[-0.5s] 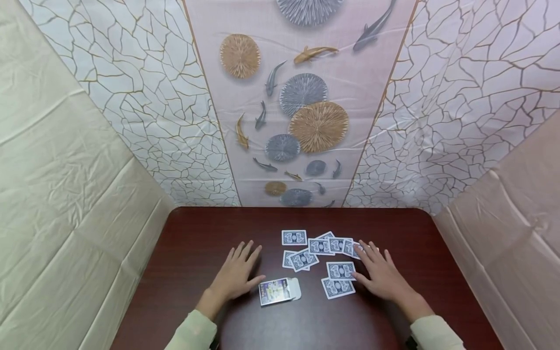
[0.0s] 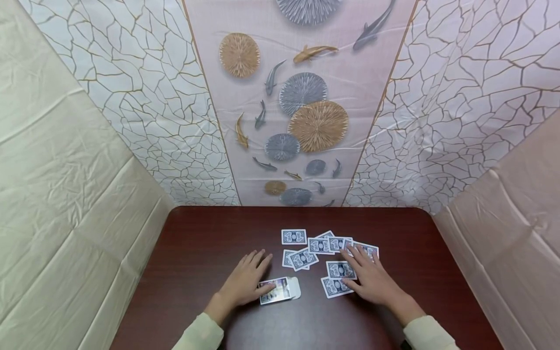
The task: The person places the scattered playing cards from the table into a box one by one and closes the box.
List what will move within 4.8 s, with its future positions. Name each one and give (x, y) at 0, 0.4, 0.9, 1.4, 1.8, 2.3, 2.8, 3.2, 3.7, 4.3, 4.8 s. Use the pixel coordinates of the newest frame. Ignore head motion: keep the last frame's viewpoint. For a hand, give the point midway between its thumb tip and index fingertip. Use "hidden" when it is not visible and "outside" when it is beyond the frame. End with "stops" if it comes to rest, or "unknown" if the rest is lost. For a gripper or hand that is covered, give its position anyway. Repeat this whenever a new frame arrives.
playing card box: (277, 290) (277, 290) (277, 290) (281, 289) (281, 289) (282, 277) (279, 268) (279, 262) (277, 255) (276, 250) (276, 248)
left hand: (279, 268) (287, 276) (291, 285) (291, 288) (290, 288) (289, 275) (287, 267) (288, 261) (287, 255) (285, 249) (286, 247)
right hand: (346, 263) (341, 266) (338, 266) (338, 267) (340, 266) (343, 256) (342, 249) (339, 243) (339, 239) (352, 238) (363, 244)

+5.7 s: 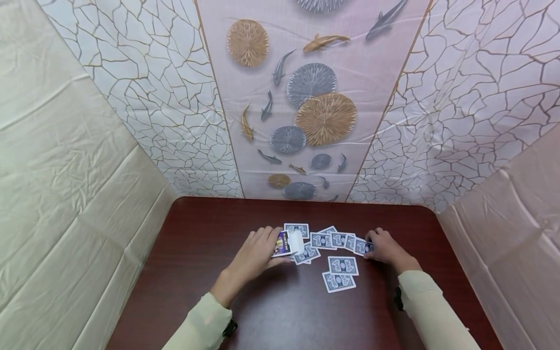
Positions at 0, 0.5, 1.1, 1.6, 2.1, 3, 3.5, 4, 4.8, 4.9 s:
playing card box: (283, 243) (282, 244) (285, 243) (286, 244) (286, 244) (289, 245) (290, 243) (293, 239) (298, 232) (298, 232)
blue-backed playing card: (364, 248) (365, 248) (365, 248) (368, 248) (368, 248) (358, 244) (352, 238) (344, 234) (327, 226) (327, 226)
left hand: (292, 244) (292, 244) (293, 245) (294, 245) (295, 246) (298, 246) (298, 245) (300, 240) (307, 234) (307, 233)
right hand: (370, 247) (370, 247) (368, 246) (372, 244) (375, 244) (364, 241) (359, 236) (353, 231) (338, 222) (337, 221)

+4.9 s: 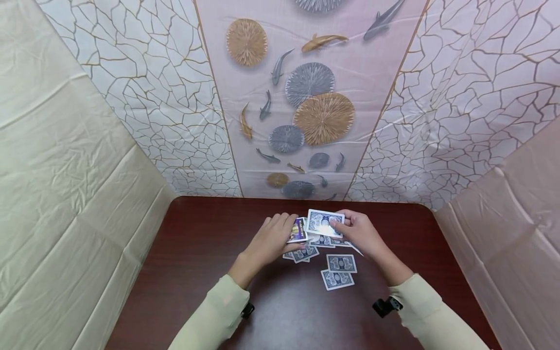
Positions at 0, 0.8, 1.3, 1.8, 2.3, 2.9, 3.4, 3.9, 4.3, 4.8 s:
blue-backed playing card: (326, 224) (323, 229) (321, 228) (321, 227) (319, 227) (317, 229) (314, 228) (314, 229) (313, 228) hidden
right hand: (336, 219) (332, 226) (328, 224) (330, 218) (331, 221) (326, 225) (322, 226) (321, 225) stops

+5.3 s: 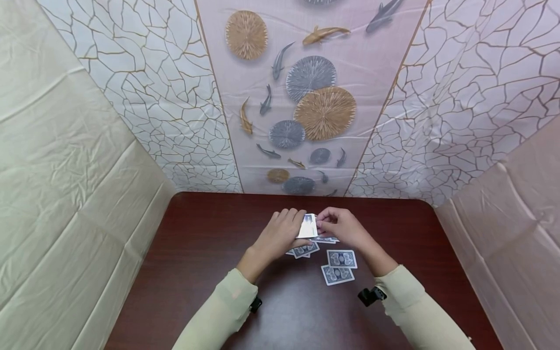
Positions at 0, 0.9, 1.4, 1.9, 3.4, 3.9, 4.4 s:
left hand: (313, 228) (307, 228) stops
right hand: (322, 223) (334, 219) (353, 221) (356, 227) (369, 238) stops

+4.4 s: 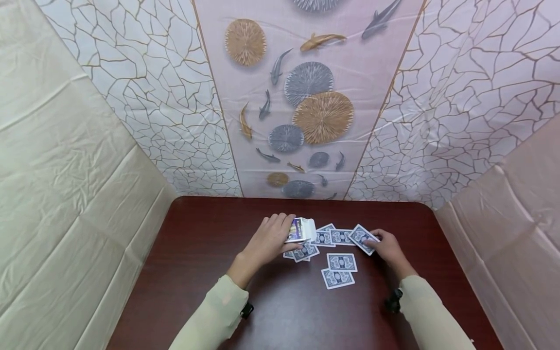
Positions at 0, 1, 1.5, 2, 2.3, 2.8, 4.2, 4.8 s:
blue-backed playing card: (364, 239) (355, 230) (347, 228) (337, 225) (329, 225) (329, 225) (323, 230) (320, 230)
right hand: (371, 238) (361, 227) (353, 225) (344, 221) (338, 221) (337, 220) (330, 224) (332, 226)

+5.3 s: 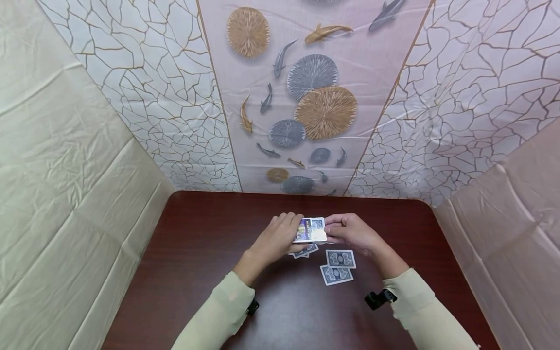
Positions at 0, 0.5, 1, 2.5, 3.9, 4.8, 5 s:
right hand: (328, 226) (323, 228) (319, 230) (336, 235) (341, 257) (344, 253) (346, 251)

